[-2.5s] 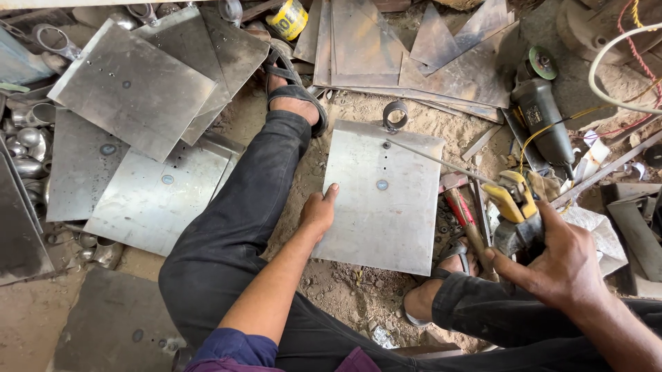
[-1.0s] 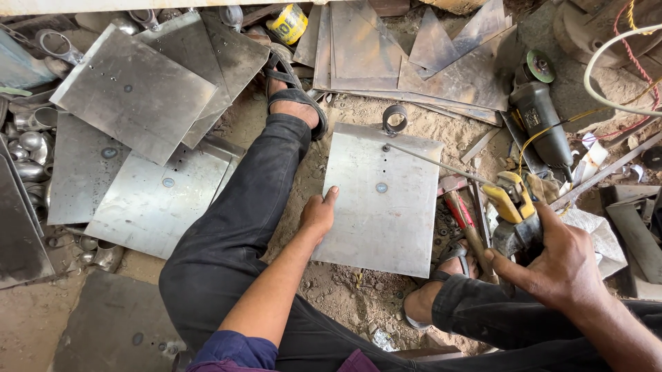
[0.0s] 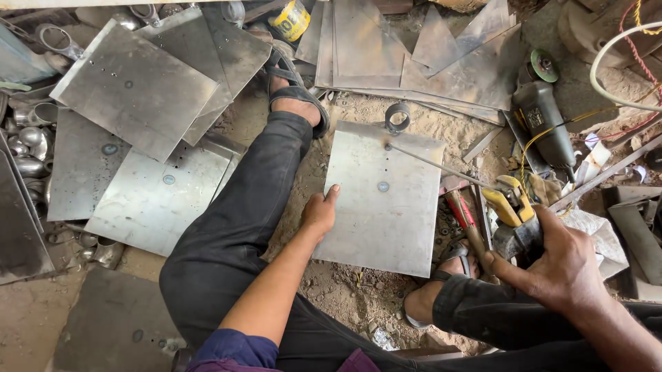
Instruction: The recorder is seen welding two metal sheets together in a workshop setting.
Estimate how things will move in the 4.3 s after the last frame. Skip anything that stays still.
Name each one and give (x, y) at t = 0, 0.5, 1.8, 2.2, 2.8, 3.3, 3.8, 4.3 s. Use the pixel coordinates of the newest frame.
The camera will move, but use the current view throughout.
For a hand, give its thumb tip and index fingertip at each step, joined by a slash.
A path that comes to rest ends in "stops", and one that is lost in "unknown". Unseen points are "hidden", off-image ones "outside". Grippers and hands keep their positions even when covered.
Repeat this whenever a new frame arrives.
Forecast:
right hand: (489, 256)/(523, 211) (490, 256)/(522, 215) (488, 256)/(517, 221) (499, 251)/(534, 209) (494, 256)/(528, 207) (494, 253)/(529, 219) (490, 257)/(522, 214) (486, 257)/(518, 232)

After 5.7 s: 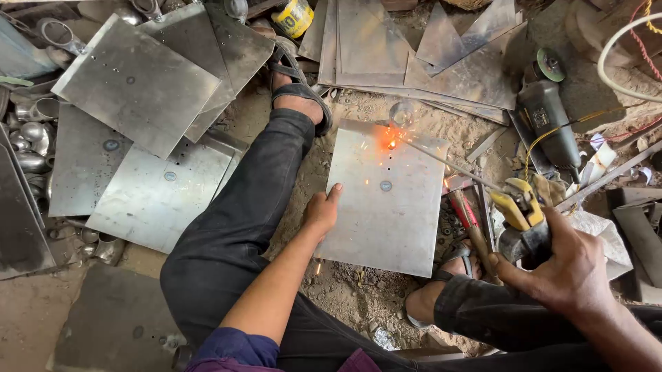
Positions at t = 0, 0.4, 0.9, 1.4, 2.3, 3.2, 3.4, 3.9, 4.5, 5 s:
yellow and black welding electrode holder with rod: (522, 219) (516, 220) (536, 204) (575, 185) (522, 221) (524, 224) (520, 223) stops
right hand: (500, 257)/(533, 210) (492, 258)/(523, 214) (507, 251)/(538, 222) (540, 224)/(545, 216) (494, 257)/(527, 221) (493, 258)/(528, 219) (491, 259)/(526, 217) (493, 264)/(524, 209) (492, 260)/(526, 219) (490, 262)/(524, 212)

